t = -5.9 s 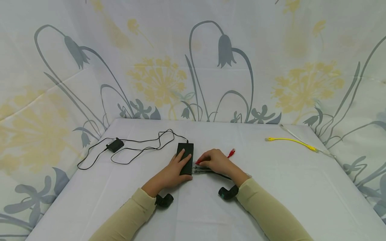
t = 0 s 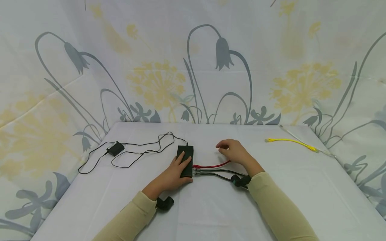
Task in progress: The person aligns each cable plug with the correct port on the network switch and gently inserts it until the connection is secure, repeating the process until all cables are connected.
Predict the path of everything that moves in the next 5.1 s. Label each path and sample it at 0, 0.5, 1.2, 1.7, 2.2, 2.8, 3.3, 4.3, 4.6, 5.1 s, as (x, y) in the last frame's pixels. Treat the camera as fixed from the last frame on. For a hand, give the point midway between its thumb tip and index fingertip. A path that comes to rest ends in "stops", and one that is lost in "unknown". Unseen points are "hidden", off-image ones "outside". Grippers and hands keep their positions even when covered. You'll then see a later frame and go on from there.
right hand: (219, 148) (228, 144) (237, 141) (245, 139) (251, 138) (260, 138) (267, 140) (267, 143) (266, 142) (261, 138)

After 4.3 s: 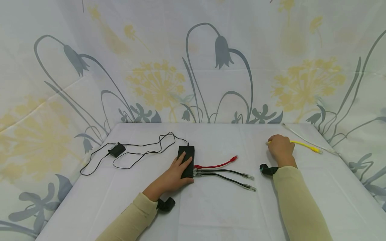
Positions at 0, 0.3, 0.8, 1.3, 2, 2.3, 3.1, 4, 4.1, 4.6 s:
yellow ethernet cable: (296, 142) (292, 141) (288, 139) (284, 137) (279, 134) (275, 133) (265, 125) (244, 128) (243, 128) (237, 134)
right hand: (269, 142) (268, 141) (263, 137) (259, 132) (258, 124) (260, 121) (263, 119) (245, 126) (244, 127) (234, 132)

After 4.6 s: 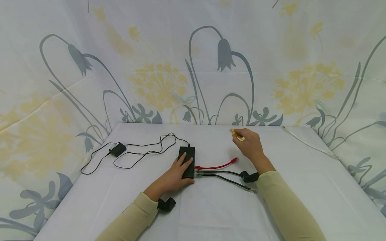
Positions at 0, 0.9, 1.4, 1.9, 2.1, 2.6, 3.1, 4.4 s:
yellow ethernet cable: (238, 135) (229, 141) (227, 144) (226, 147) (226, 147) (224, 150) (222, 154) (220, 158)
right hand: (235, 133) (225, 142) (220, 148) (216, 151) (216, 152) (212, 155) (209, 159) (204, 162)

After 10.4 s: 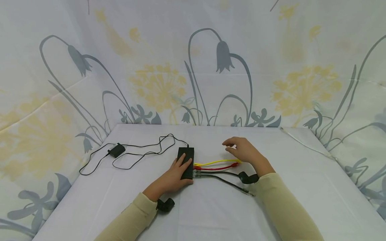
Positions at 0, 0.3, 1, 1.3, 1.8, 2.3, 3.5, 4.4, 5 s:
right hand: (226, 147) (234, 144) (254, 139) (261, 138) (272, 138) (284, 138) (298, 143) (290, 146) (277, 144)

